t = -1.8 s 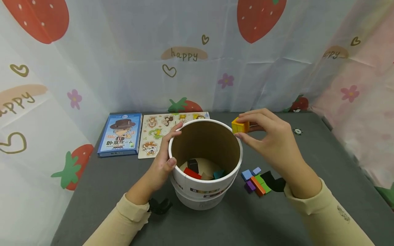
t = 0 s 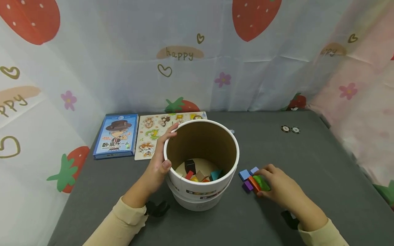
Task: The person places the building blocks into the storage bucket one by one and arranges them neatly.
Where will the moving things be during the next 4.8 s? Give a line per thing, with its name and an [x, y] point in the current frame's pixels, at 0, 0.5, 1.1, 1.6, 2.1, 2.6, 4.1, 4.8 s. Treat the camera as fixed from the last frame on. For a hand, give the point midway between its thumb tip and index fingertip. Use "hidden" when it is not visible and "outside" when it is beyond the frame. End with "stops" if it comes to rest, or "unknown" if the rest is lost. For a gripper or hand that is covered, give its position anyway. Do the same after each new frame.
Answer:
long orange block: [254, 184] [250, 179] [261, 161] [257, 129] [209, 134] [196, 149] [201, 176] [201, 176]
green block: [264, 186] [264, 186] [264, 186] [264, 186] hidden hidden [263, 187] [261, 160]
right hand: [249, 180] [249, 175] [255, 159] [255, 131] [213, 138] [196, 150] [254, 182] [251, 156]

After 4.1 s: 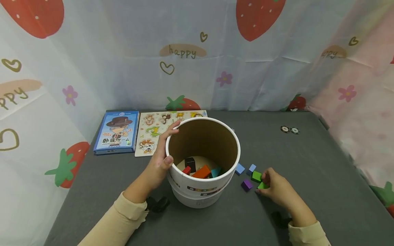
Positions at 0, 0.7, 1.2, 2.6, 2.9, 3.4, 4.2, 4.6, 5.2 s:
green block: [262, 186] [262, 158] [226, 137] [194, 173] stops
light blue block: [251, 169] [251, 169] [251, 169] [251, 169] [249, 168] [253, 168] [235, 130] [203, 153] hidden
right hand: [253, 181] [252, 155] [218, 140] [241, 146] [239, 162] [241, 167] [230, 135] [200, 152] [235, 147]

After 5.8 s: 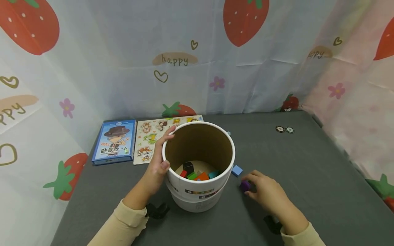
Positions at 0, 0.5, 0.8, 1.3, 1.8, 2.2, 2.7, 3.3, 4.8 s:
purple block: [245, 186] [246, 182] [246, 154] [220, 134] [198, 148] [190, 171] stops
green block: [253, 177] [253, 177] [253, 177] [253, 177] [253, 177] [253, 177] [254, 179] [247, 169] [196, 161]
right hand: [238, 183] [236, 181] [236, 155] [211, 138] [193, 150] [204, 141] [250, 173] [237, 167] unknown

